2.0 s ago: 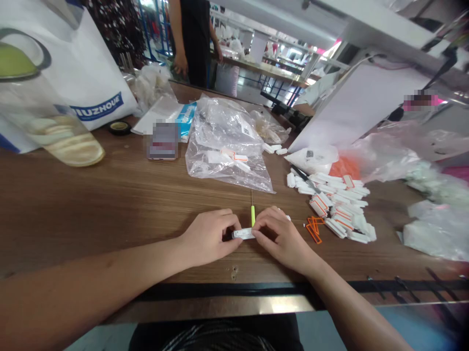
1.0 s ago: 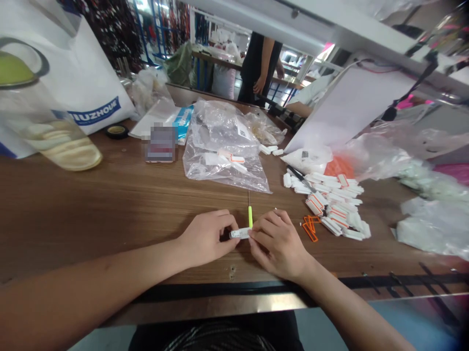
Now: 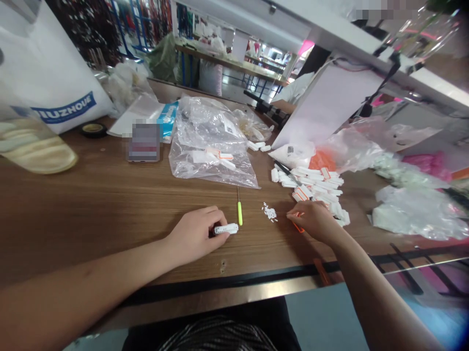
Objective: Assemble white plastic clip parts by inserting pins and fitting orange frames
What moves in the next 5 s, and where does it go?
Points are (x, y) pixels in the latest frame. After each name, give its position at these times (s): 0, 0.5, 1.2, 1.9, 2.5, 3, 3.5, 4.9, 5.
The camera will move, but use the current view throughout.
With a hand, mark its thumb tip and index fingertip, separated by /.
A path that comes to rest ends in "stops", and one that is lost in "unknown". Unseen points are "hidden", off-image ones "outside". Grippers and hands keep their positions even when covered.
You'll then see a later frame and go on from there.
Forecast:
right hand: (291, 214)/(292, 219) (243, 225)/(244, 230) (242, 227)/(236, 228) (271, 207)/(270, 210) (283, 220)/(280, 225) (280, 222)/(280, 227) (239, 226)/(241, 232) (268, 201)/(267, 205) (270, 201)/(268, 205)

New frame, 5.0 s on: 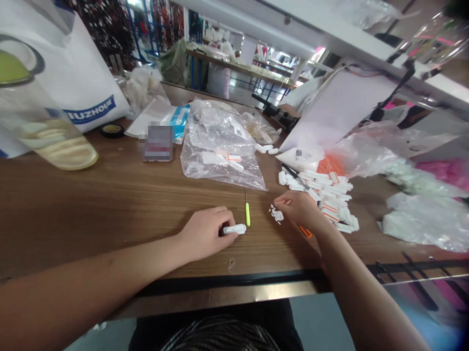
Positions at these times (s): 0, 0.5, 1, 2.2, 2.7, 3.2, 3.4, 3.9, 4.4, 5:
awl with lime-green handle: (247, 208) (247, 208) (247, 208) (247, 208) (247, 208) (247, 208) (247, 208) (247, 195) (277, 199) (273, 216)
right hand: (277, 203)/(276, 207) (277, 203)/(275, 207) (277, 206)/(275, 209) (247, 227)/(246, 232) (247, 234)/(243, 236) (249, 227)/(244, 224) (260, 207)/(247, 205) (252, 197)/(251, 199) (261, 197)/(259, 203) (253, 203)/(249, 225)

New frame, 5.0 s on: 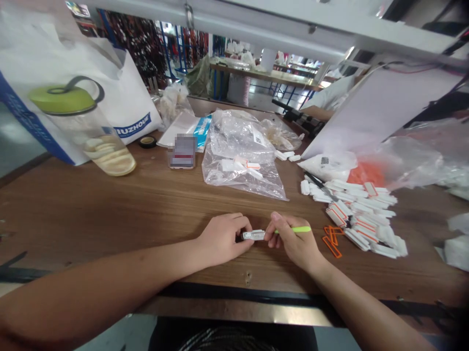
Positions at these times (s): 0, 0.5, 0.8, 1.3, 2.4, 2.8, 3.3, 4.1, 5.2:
awl with lime-green handle: (294, 230) (288, 232) (288, 232) (280, 238) (286, 236) (287, 237) (285, 236) (289, 236) (292, 236)
right hand: (272, 215)/(268, 238) (267, 218)/(264, 240) (267, 218)/(264, 240) (261, 223)/(264, 244) (266, 221)/(263, 243) (266, 222)/(263, 243) (264, 220)/(262, 242) (267, 220)/(265, 243) (271, 220)/(268, 242)

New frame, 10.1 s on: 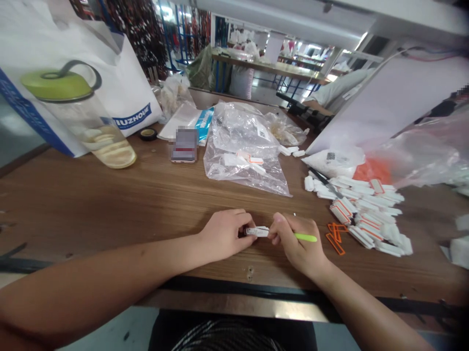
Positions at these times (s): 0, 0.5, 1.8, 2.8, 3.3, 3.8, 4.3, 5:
awl with lime-green handle: (298, 236) (300, 233) (295, 234) (296, 231) (303, 232) (300, 232) (289, 238) (298, 234)

